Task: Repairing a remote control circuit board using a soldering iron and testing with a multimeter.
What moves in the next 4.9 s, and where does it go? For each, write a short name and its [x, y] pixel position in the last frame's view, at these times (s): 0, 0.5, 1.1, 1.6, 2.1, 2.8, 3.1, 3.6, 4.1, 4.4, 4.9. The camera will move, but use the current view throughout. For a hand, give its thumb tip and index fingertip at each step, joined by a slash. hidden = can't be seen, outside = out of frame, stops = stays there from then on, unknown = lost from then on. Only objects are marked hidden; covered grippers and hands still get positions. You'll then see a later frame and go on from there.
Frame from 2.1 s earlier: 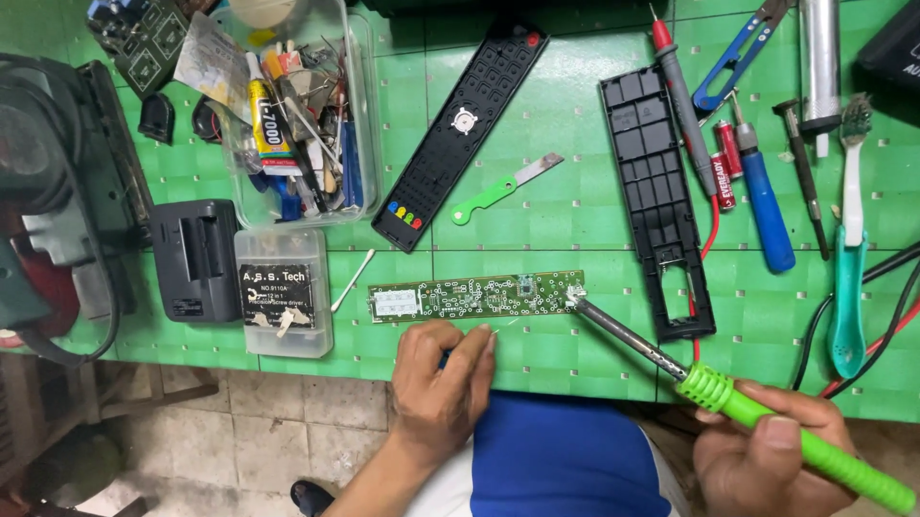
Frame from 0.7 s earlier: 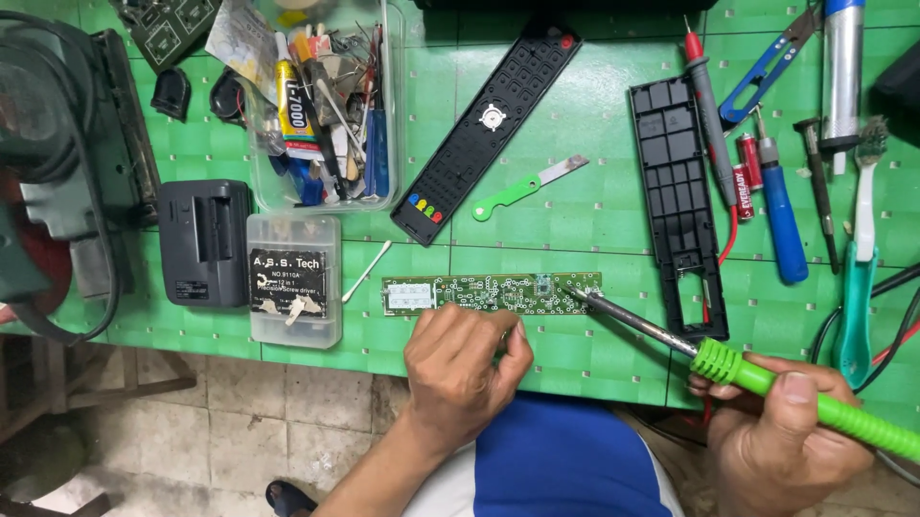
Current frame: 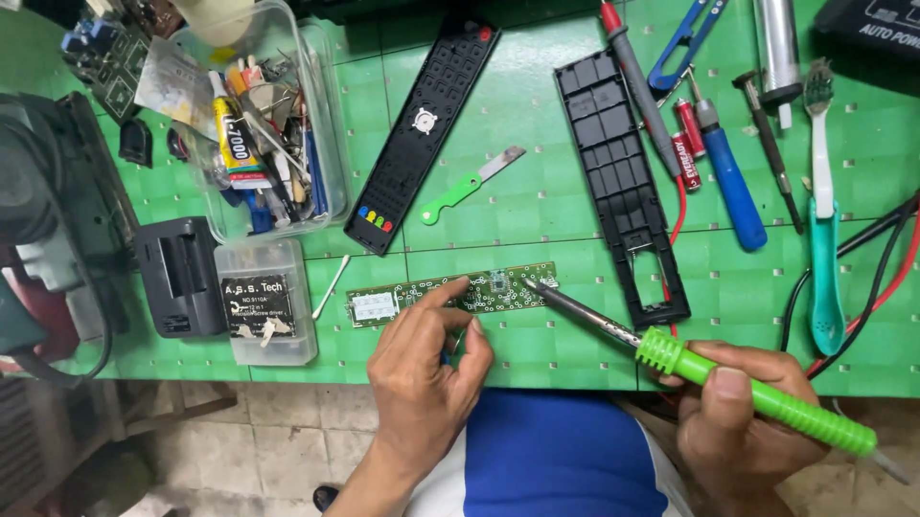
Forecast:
green-handled soldering iron: [673, 356] [670, 354] [670, 349] [681, 354] [699, 362] [696, 359] [686, 355] [683, 352] [723, 344] [729, 350] [735, 349]
left hand: [468, 320]/[465, 339] [470, 309]/[468, 324] [460, 312]/[456, 326] [455, 311]/[451, 323] [459, 303]/[455, 316] [455, 301]/[454, 313] [457, 302]/[455, 312] [451, 305]/[448, 319] [383, 260]/[382, 267] [448, 213]/[440, 217] [478, 198]/[444, 196]
right hand: [724, 366]/[714, 357] [718, 366]/[704, 351] [720, 359]/[705, 345] [730, 366]/[725, 352] [763, 378]/[746, 365] [747, 371]/[744, 357] [735, 364]/[732, 353] [736, 364]/[729, 354] [796, 358]/[756, 343] [800, 369]/[758, 348] [808, 371]/[764, 352]

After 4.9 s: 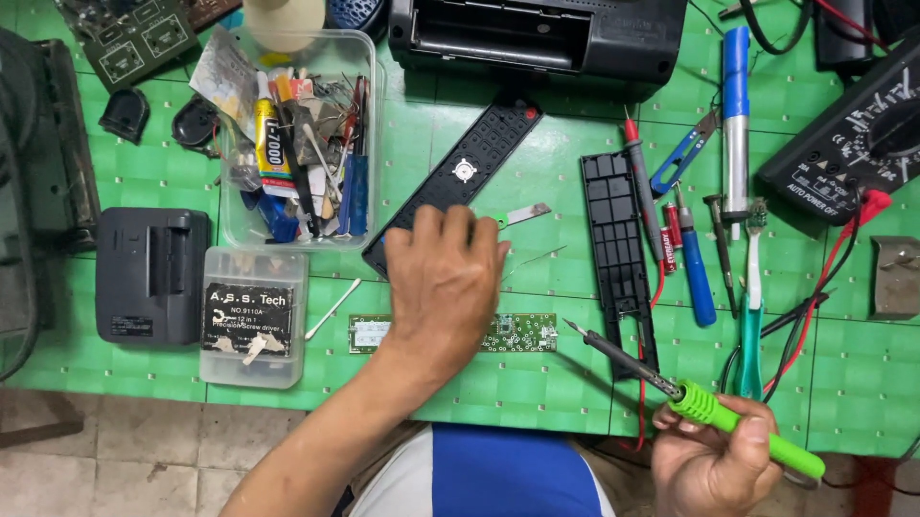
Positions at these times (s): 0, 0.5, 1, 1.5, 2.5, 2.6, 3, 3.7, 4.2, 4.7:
green folding knife: [500, 221] [510, 203] [499, 176] [494, 182] [507, 189] [516, 183] [581, 288] [587, 290] [581, 293] [587, 302]
left hand: [517, 249]/[490, 243] [469, 236]/[482, 223] [452, 218]/[474, 195] [452, 220]/[469, 212] [469, 221]/[489, 194] [492, 213]/[503, 190] [574, 299]/[554, 296] [576, 303]/[555, 309] [577, 305]/[553, 317] [583, 316]/[563, 325]
right hand: [756, 425]/[717, 407] [753, 424]/[716, 405] [744, 427]/[722, 406] [733, 434]/[723, 410] [733, 427]/[720, 402] [735, 426]/[720, 400] [742, 421]/[725, 395] [739, 427]/[727, 401] stops

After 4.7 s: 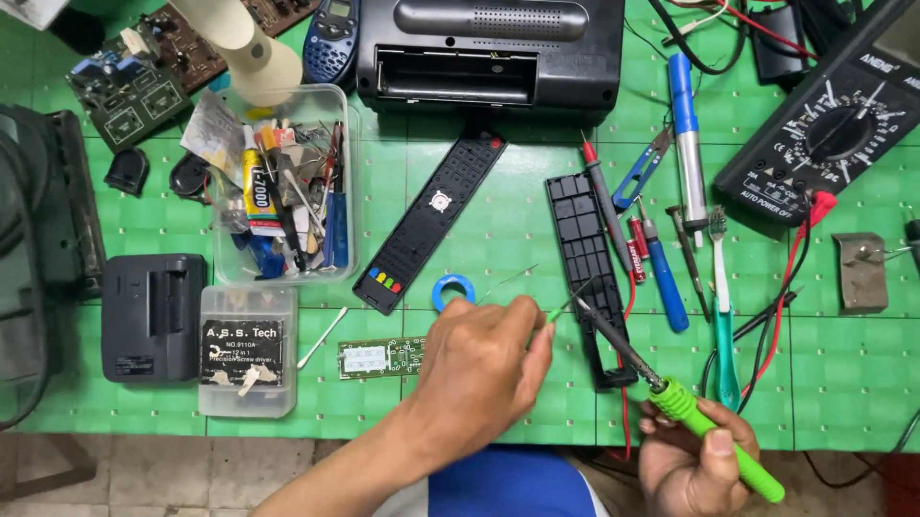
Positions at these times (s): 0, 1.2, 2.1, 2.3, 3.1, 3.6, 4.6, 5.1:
green-handled soldering iron: [678, 404] [662, 402] [668, 395] [676, 395] [694, 393] [700, 387] [692, 385] [685, 387]
green folding knife: [553, 314] [545, 308] [539, 306] [553, 310] [531, 289] [538, 299] [566, 299] [564, 294]
left hand: [546, 329]/[527, 338] [538, 319]/[520, 325] [536, 316]/[519, 325] [545, 322]/[527, 330] [530, 301]/[512, 320] [542, 303]/[524, 325] [559, 308]/[538, 322] [555, 305]/[536, 318]
right hand: [716, 432]/[704, 405] [687, 446]/[693, 420] [711, 428]/[693, 399] [724, 423]/[696, 396] [748, 415]/[704, 394] [754, 403]/[698, 393] [734, 408]/[706, 385] [721, 414]/[708, 390]

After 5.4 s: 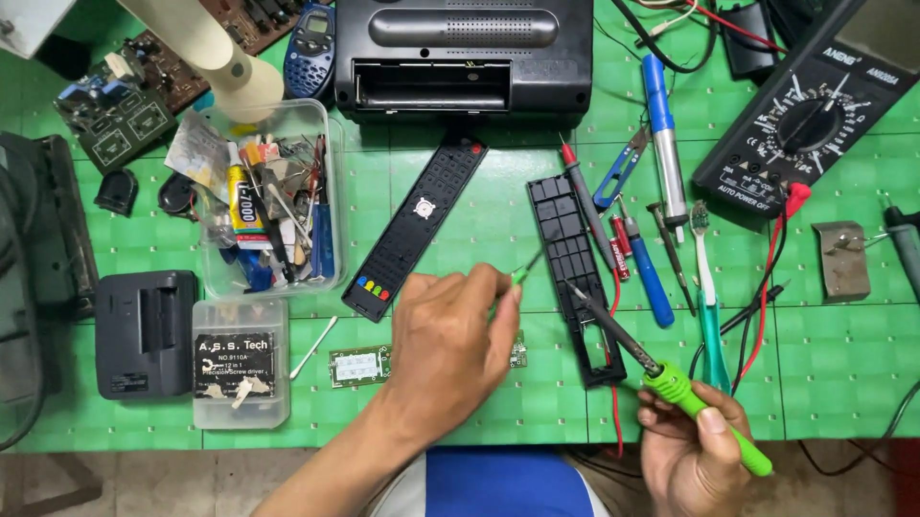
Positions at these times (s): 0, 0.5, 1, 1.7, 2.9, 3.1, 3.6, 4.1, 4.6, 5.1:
green-handled soldering iron: [671, 386] [665, 387] [674, 381] [697, 373] [709, 368] [708, 368] [689, 374] [685, 383] [675, 398] [652, 403]
green folding knife: [517, 277] [513, 277] [500, 247] [556, 295] [501, 235] [493, 221] [483, 226] stops
left hand: [518, 293]/[503, 303] [514, 294]/[498, 311] [496, 263]/[482, 278] [547, 305]/[534, 316] [494, 241]/[480, 248] [490, 233]/[470, 233] [484, 301]/[465, 287] [445, 286]/[459, 289] [455, 311]/[444, 312] [415, 359]/[411, 364]
right hand: [703, 416]/[697, 391] [694, 420]/[691, 398] [711, 410]/[698, 383] [755, 380]/[704, 398] [762, 377]/[719, 390] [765, 379]/[717, 390] [741, 399]/[700, 382] [732, 406]/[700, 385] [718, 416]/[698, 398] [689, 415]/[676, 401]

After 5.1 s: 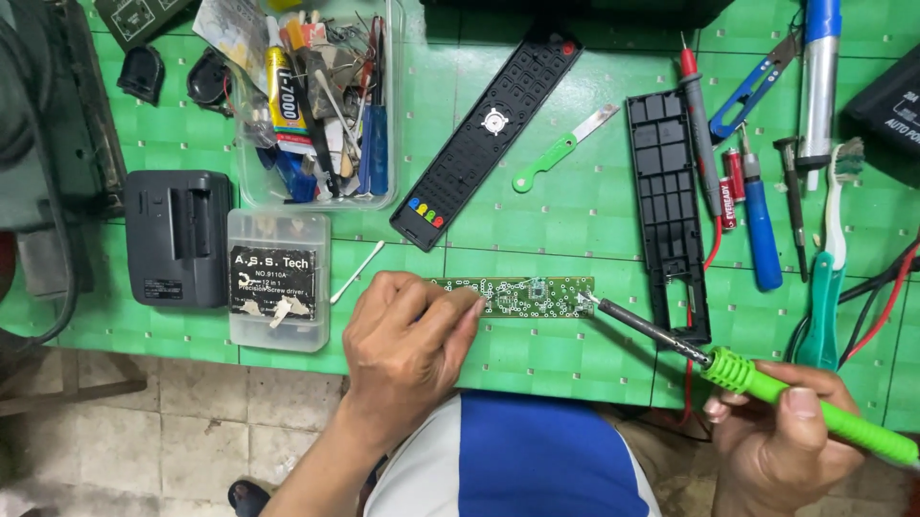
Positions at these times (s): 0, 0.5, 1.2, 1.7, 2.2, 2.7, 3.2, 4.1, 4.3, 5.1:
green-handled soldering iron: [736, 372] [734, 369] [732, 369] [719, 367] [714, 363] [712, 366] [713, 380] [707, 368] stops
left hand: [479, 296]/[474, 300] [470, 277]/[463, 274] [505, 319]/[509, 306] [527, 312]/[520, 321] [528, 311]/[520, 329] [528, 309]/[514, 333] [534, 301]/[516, 327] [532, 303]/[516, 334] stops
right hand: [788, 392]/[765, 373] [786, 391]/[763, 375] [787, 388]/[763, 375] [771, 383]/[747, 369] [762, 376]/[746, 364] [760, 386]/[747, 369] [760, 394]/[749, 375] [752, 381]/[742, 364] stops

